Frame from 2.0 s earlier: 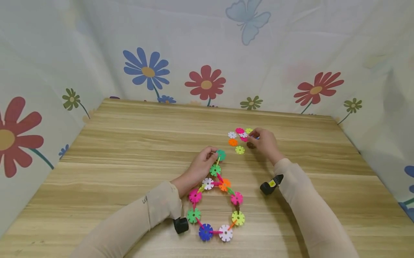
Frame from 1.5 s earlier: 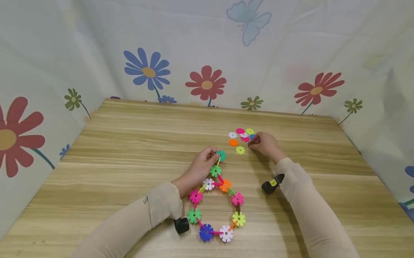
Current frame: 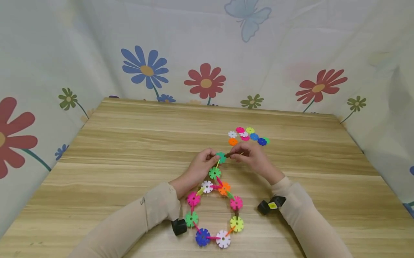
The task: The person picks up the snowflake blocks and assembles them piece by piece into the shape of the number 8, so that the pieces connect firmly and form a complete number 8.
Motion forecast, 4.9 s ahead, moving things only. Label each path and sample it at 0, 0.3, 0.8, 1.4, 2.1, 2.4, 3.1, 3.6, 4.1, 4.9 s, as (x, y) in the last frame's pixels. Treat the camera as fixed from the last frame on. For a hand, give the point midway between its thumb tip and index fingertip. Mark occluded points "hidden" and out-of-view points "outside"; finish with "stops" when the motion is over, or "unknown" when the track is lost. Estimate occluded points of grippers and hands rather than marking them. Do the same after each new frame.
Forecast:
dark blue snowflake block: (262, 142) (262, 142) (262, 142) (262, 142) (262, 142) (262, 141) (263, 145) (255, 141) (232, 150) (226, 155)
right hand: (226, 154) (224, 157) (222, 155) (233, 146) (254, 137) (255, 140) (257, 141) (251, 139) (228, 146) (220, 151)

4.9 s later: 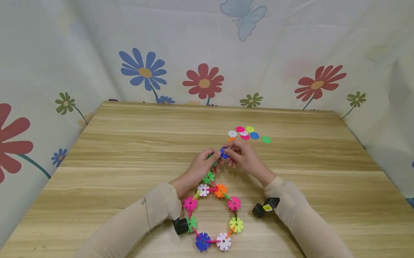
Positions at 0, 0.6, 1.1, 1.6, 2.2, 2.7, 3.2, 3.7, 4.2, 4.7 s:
dark blue snowflake block: (224, 153) (222, 150) (220, 152) (218, 153) (218, 152) (218, 152) (218, 152) (218, 152) (213, 153) (211, 153)
yellow snowflake block: (240, 149) (240, 149) (240, 149) (240, 149) (240, 147) (232, 150) (227, 153) (227, 153) (225, 154) (223, 155)
right hand: (219, 150) (233, 139) (238, 144) (235, 148) (238, 145) (230, 150) (225, 154) (224, 155) (224, 151) (242, 139)

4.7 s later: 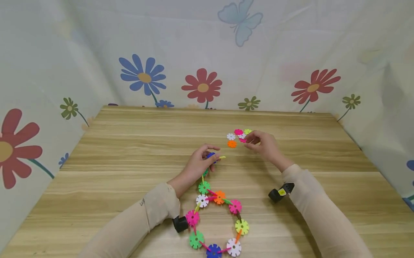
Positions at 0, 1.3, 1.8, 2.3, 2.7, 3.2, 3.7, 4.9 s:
yellow snowflake block: (222, 158) (219, 154) (217, 151) (216, 151) (217, 152) (216, 154) (215, 156) (211, 156)
green snowflake block: hidden (263, 141) (256, 139) (237, 145) (225, 151) (222, 153) (221, 156) (217, 154)
right hand: (240, 142) (258, 141) (253, 138) (235, 143) (223, 150) (220, 153) (219, 154) (228, 146)

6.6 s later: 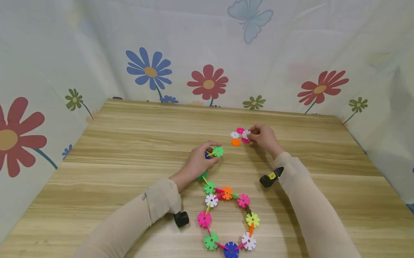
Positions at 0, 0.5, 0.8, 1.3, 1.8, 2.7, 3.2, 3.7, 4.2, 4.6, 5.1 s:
green snowflake block: (218, 152) (219, 151) (220, 151) (222, 152) (220, 154) (218, 153) (212, 154) (213, 155) (211, 154) (210, 152) (209, 151)
white snowflake block: (246, 134) (244, 138) (236, 150) (230, 153) (228, 155) (227, 154) (222, 155) (223, 155) (223, 156) (222, 153) (220, 152)
right hand: (243, 134) (240, 139) (233, 150) (229, 156) (226, 157) (227, 154) (242, 143) (253, 135) (252, 136) (254, 135) (246, 138)

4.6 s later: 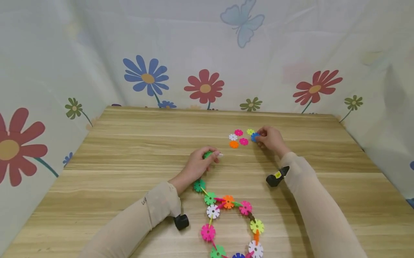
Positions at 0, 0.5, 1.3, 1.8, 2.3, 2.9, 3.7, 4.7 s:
light blue snowflake block: (255, 137) (247, 140) (226, 154) (226, 154) (224, 154) (222, 155) (224, 159) (222, 158)
right hand: (251, 136) (243, 139) (224, 152) (224, 152) (222, 153) (221, 154) (231, 146) (238, 141)

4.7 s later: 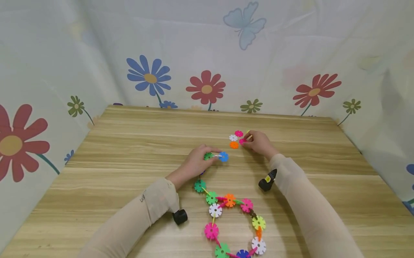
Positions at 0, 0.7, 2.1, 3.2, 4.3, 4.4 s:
brown snowflake block: (200, 178) (200, 178) hidden hidden (192, 183) (192, 184)
light blue snowflake block: (223, 157) (224, 156) (222, 154) (218, 156) (207, 152) (206, 152)
pink snowflake block: (243, 142) (243, 142) (231, 155) (227, 157) (217, 154) (215, 154)
right hand: (239, 142) (239, 141) (228, 157) (221, 160) (232, 143) (231, 144)

